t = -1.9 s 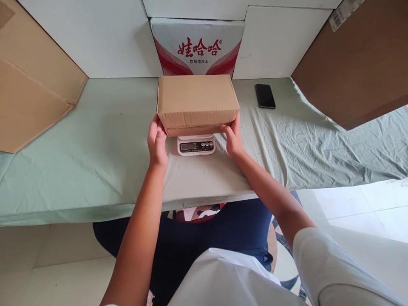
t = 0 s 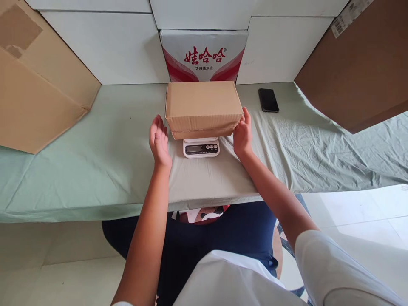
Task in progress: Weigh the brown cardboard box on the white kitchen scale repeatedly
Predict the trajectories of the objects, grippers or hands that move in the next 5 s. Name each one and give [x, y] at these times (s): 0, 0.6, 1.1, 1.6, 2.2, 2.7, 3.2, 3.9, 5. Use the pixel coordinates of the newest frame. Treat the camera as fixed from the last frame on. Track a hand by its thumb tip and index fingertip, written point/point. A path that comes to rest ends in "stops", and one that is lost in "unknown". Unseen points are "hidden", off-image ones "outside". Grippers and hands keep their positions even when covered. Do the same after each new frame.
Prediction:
small brown cardboard box: [204, 110] [200, 83] [199, 89] [199, 93] [200, 93] [198, 81] [204, 110] stops
left hand: [156, 134]/[159, 116] [165, 101]/[171, 96] unknown
right hand: [240, 122]/[242, 107] [224, 100]/[224, 89] unknown

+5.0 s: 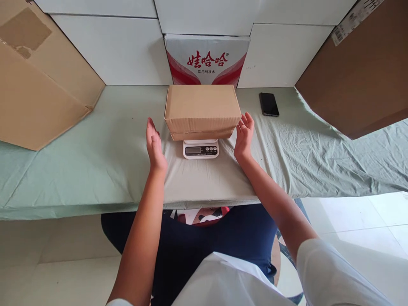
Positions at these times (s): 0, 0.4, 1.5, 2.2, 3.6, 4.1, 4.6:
small brown cardboard box: [203, 111] [203, 111] [199, 86] [200, 94] [198, 86] [202, 112] [202, 114]
right hand: [242, 126]/[244, 113] [239, 126]/[239, 114] [222, 94]/[223, 82] [230, 99]/[235, 92] [223, 101]/[221, 88] [226, 135]/[232, 112] [226, 135]/[233, 112]

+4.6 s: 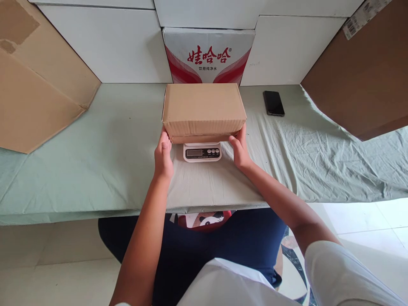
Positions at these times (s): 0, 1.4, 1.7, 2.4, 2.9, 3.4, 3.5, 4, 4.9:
small brown cardboard box: [204, 113] [205, 112] [202, 76] [200, 91] [200, 91] [200, 91] [200, 90] [199, 79] [204, 113]
left hand: [163, 141]/[173, 123] [159, 143]/[172, 123] [157, 96]/[172, 89] [137, 96]/[146, 89] [141, 98]/[150, 95] [161, 97]/[170, 95] [166, 97]/[177, 95] [169, 102]/[173, 93] [168, 141]/[170, 123]

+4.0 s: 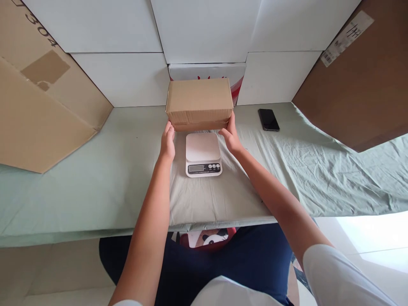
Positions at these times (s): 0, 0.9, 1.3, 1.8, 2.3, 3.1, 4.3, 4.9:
small brown cardboard box: [200, 104] [205, 132] [205, 131] [205, 131] [205, 131] [205, 131] [200, 114] [200, 114]
left hand: [173, 124]/[177, 116] [172, 159]/[173, 142] [160, 160]/[155, 142] [161, 160]/[156, 142] [162, 159]/[159, 141] [168, 160]/[174, 141] [136, 124]/[145, 117] [172, 123]/[178, 119]
right hand: [217, 128]/[223, 105] [228, 156]/[229, 137] [246, 148]/[257, 128] [254, 142]/[260, 128] [249, 141]/[251, 130] [242, 143]/[240, 130] [257, 108]/[252, 105] [231, 115]/[224, 111]

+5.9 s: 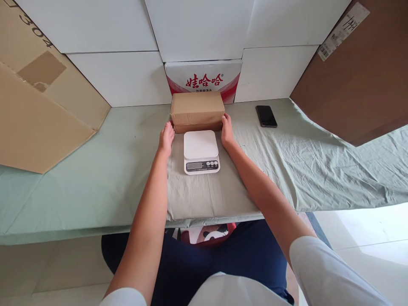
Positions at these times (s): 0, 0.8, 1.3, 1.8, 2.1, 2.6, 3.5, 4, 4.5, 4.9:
small brown cardboard box: [198, 112] [204, 121] [203, 129] [203, 129] [203, 130] [202, 129] [203, 129] stops
left hand: [166, 119]/[173, 117] [157, 155]/[175, 136] [157, 161]/[173, 141] [146, 161]/[156, 139] [150, 159]/[170, 140] [157, 160]/[176, 142] [143, 158]/[162, 139] [144, 159]/[164, 139] [149, 159]/[167, 140] [164, 155]/[177, 136]
right hand: [224, 115]/[220, 111] [226, 149]/[239, 123] unknown

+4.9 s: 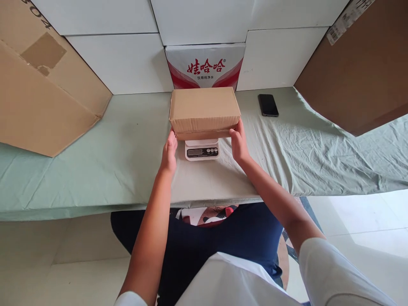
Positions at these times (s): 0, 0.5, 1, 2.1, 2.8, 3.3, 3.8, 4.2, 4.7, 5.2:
small brown cardboard box: [205, 113] [198, 95] [200, 98] [197, 96] [200, 115] stops
left hand: [166, 139]/[178, 123] [170, 104]/[175, 102] [144, 109]/[159, 103] [167, 105]/[171, 103] [164, 149]/[169, 131] [168, 146]/[169, 130] [169, 145]/[169, 128] [163, 145]/[164, 127] [163, 145]/[167, 127] [167, 144]/[172, 127]
right hand: [231, 128]/[231, 111] [217, 100]/[222, 88] [252, 96]/[245, 94] unknown

